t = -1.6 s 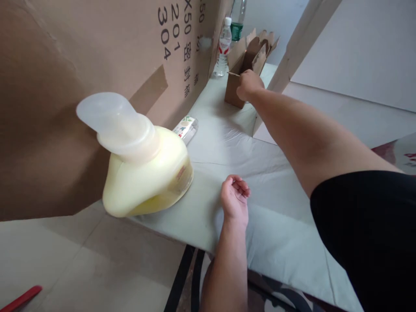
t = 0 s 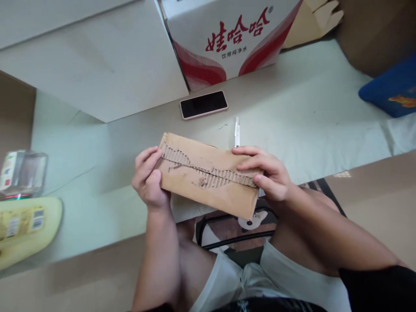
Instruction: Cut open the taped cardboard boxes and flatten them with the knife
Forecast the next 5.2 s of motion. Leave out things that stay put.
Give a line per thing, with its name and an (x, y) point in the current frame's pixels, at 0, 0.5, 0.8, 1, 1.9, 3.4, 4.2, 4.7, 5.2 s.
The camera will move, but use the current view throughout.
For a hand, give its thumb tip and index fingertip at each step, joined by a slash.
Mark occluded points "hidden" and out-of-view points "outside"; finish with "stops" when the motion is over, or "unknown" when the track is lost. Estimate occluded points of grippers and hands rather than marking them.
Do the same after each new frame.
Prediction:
small brown cardboard box: (208, 175) (185, 144) (180, 133) (189, 137) (184, 175) (175, 159) (178, 157) stops
white utility knife: (237, 134) (237, 134) (237, 134) (237, 134) (237, 134) (274, 180) (242, 197) (247, 192) (247, 189)
left hand: (158, 171)/(160, 153) (124, 161)/(135, 152) (149, 159)/(173, 159) unknown
right hand: (255, 179)/(237, 172) (224, 180)/(213, 160) (224, 187)/(218, 146) (238, 178)/(227, 144) (225, 171)/(214, 156) (273, 206)/(251, 181) (239, 200)/(227, 203) (249, 194)/(234, 200) (244, 191)/(230, 195)

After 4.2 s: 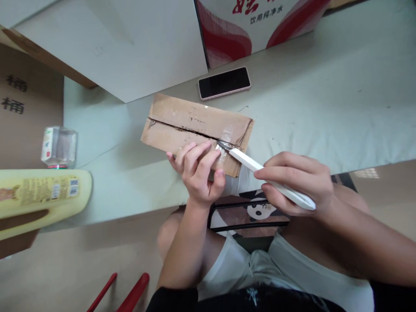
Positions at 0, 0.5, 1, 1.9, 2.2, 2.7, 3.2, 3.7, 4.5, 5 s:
small brown cardboard box: (197, 133) (197, 132) (199, 131) (199, 131) (198, 133) (192, 139) (177, 141) (187, 136) (205, 139) (212, 161)
white utility knife: (268, 176) (276, 171) (275, 167) (351, 158) (291, 109) (273, 125) stops
left hand: (218, 170)/(222, 153) (218, 169)/(221, 152) (219, 168)/(221, 151) (217, 166)/(220, 152) (210, 165)/(212, 149) (199, 173)/(197, 159) (137, 157)/(146, 152) (135, 169)/(140, 136) (157, 163)/(180, 163) unknown
right hand: (262, 180)/(250, 181) (276, 174)/(261, 178) (269, 171)/(255, 172) (358, 153)/(325, 158) (275, 130)/(276, 116) (246, 150)/(239, 139) (232, 156)/(221, 134) (229, 166)/(229, 130) (254, 136)/(256, 146) (270, 149)/(262, 150)

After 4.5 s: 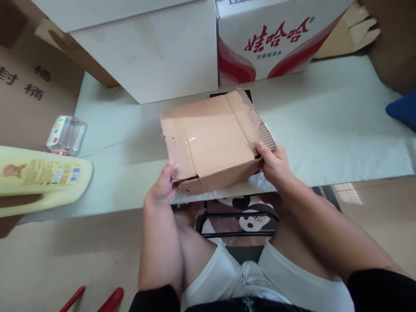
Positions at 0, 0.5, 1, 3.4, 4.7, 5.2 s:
small brown cardboard box: (213, 141) (214, 164) (196, 142) (353, 25) stops
small brown cardboard box: (84, 57) (84, 57) (84, 57) (84, 57) (45, 132) (197, 140)
right hand: (255, 143)/(256, 153) (269, 152)/(261, 155) (268, 138)/(271, 128) unknown

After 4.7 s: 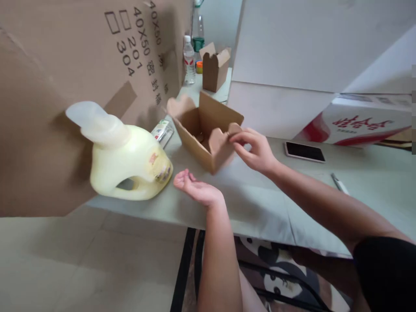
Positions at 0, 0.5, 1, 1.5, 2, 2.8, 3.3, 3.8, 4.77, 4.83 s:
small brown cardboard box: (205, 132) (355, 180) (380, 178) (337, 171) (348, 152) (342, 171) (354, 172) (363, 172) stops
white utility knife: (340, 185) (340, 185) (340, 185) (340, 185) (340, 185) (354, 185) (367, 181) outside outside outside
left hand: (185, 178)/(185, 175) (277, 159)/(278, 150) (332, 169)/(325, 153) (298, 157)/(299, 154) (304, 165)/(292, 170) (327, 179)/(321, 169) (339, 183)/(340, 182) (349, 191)/(353, 178) (351, 191)/(355, 183) (350, 191)/(355, 183)
right hand: (234, 144)/(229, 145) (406, 202)/(405, 197) (401, 196)/(406, 178) (406, 197)/(384, 179) (372, 202)/(366, 175) (368, 194)/(360, 183) (387, 199)/(381, 187) outside outside/(413, 217) outside/(415, 217)

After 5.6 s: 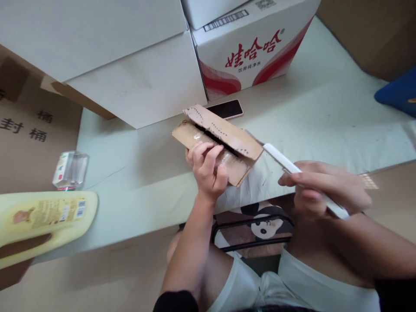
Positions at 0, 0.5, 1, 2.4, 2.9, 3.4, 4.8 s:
small brown cardboard box: (219, 144) (217, 145) (198, 146) (219, 142) (214, 166) (199, 148) hidden
white utility knife: (272, 142) (273, 133) (264, 130) stops
left hand: (221, 164)/(224, 149) (209, 166)/(220, 156) (172, 159)/(173, 163) (174, 157)/(188, 164) (181, 165)/(190, 164) (145, 155)/(157, 147) (162, 149)/(170, 149)

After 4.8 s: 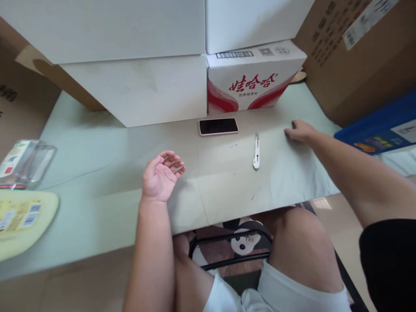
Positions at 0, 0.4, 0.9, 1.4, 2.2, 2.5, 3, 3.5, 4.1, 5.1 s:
small brown cardboard box: (65, 82) (65, 82) (65, 82) (73, 82) (104, 191) (173, 188) (192, 170) (199, 171) (191, 149) (201, 164)
left hand: (161, 153)/(170, 154) (142, 160)/(159, 155) (73, 192)/(96, 171) (86, 186)/(89, 185) (32, 211)/(51, 192) (103, 175)/(125, 158) (133, 170)/(142, 168) (155, 164)/(162, 155) (145, 160)/(148, 155) (190, 172)/(185, 156)

